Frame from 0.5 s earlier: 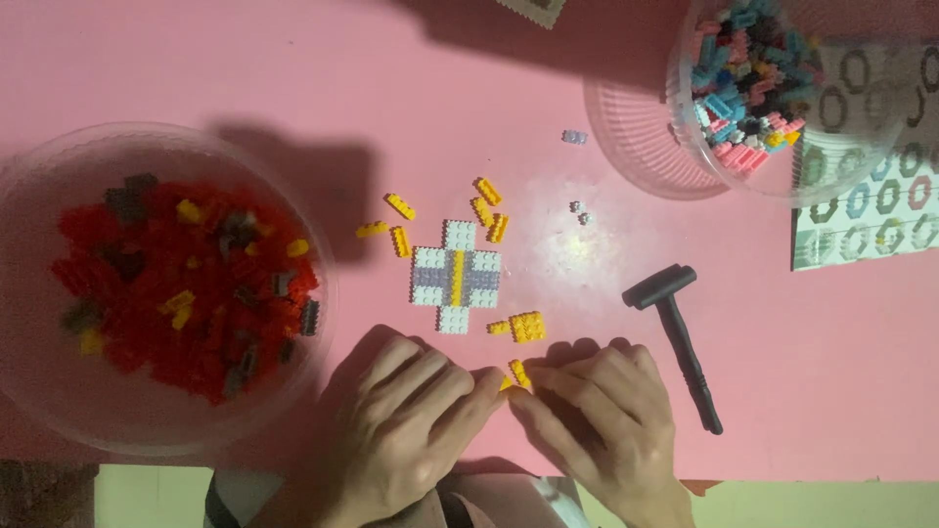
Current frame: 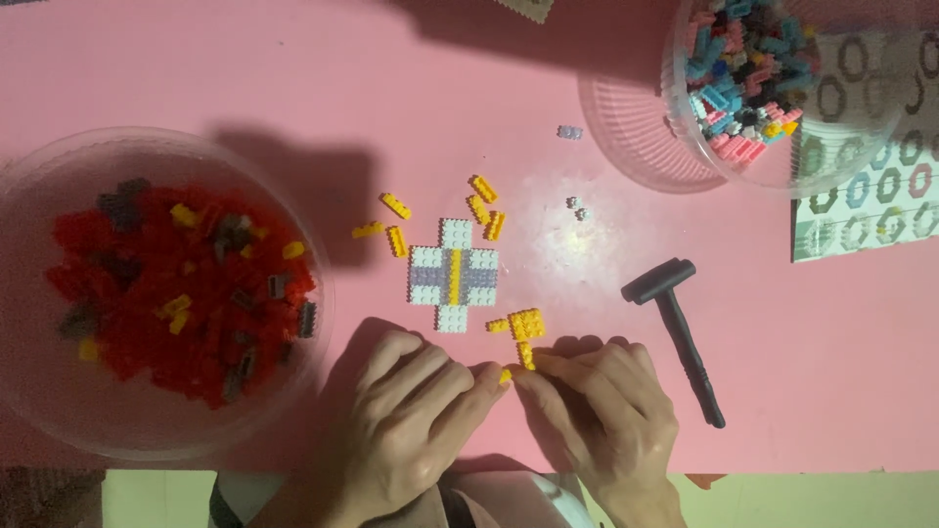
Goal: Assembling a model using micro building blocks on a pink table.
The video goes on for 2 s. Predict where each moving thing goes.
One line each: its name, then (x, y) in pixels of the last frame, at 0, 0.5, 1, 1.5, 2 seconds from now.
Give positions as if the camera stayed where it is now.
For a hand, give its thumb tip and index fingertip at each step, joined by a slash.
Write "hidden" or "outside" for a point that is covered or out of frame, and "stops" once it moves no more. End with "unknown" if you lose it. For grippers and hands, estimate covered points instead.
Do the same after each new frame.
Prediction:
small yellow brick: (505, 377) (508, 366) (467, 375) stops
left hand: (494, 371)/(495, 374) (506, 402)/(485, 372) (469, 406)/(449, 375) (447, 424)/(436, 407) (441, 401)/(429, 387)
right hand: (515, 377)/(540, 359) (502, 405)/(522, 382) (476, 393)/(496, 370) (443, 392)/(472, 361) (447, 430)/(480, 368)

